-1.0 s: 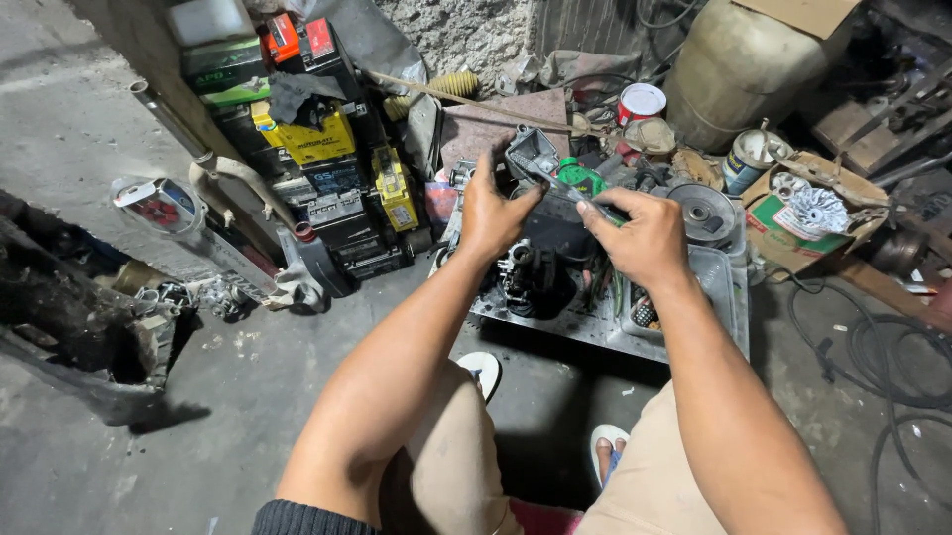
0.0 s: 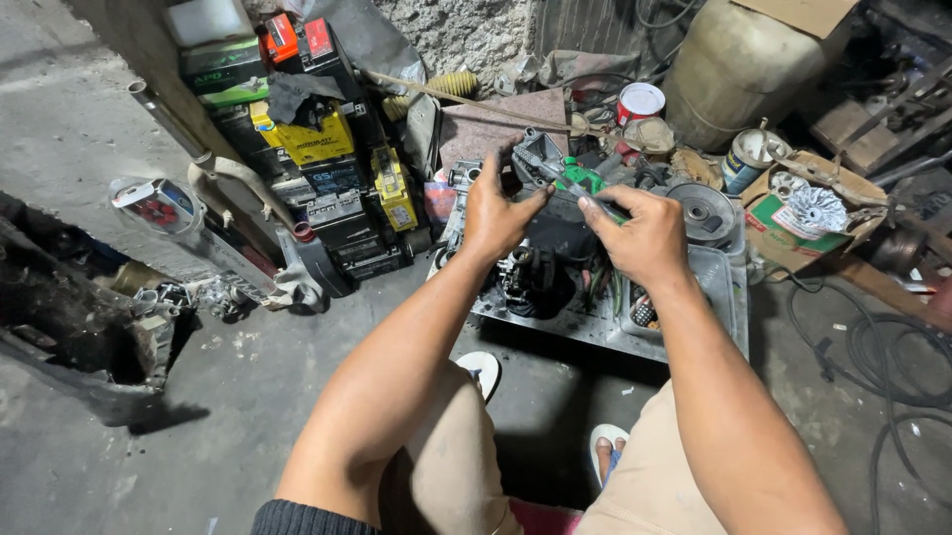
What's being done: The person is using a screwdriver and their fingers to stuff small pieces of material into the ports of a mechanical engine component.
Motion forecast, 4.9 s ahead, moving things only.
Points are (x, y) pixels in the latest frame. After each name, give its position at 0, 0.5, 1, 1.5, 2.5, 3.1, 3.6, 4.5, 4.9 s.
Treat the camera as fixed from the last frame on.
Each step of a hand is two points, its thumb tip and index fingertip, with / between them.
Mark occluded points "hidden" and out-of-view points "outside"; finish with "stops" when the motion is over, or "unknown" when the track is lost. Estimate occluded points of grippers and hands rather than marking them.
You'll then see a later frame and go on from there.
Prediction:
slim screwdriver: (579, 193) (586, 181) stops
right hand: (584, 202)/(593, 201) (594, 199)/(604, 197) stops

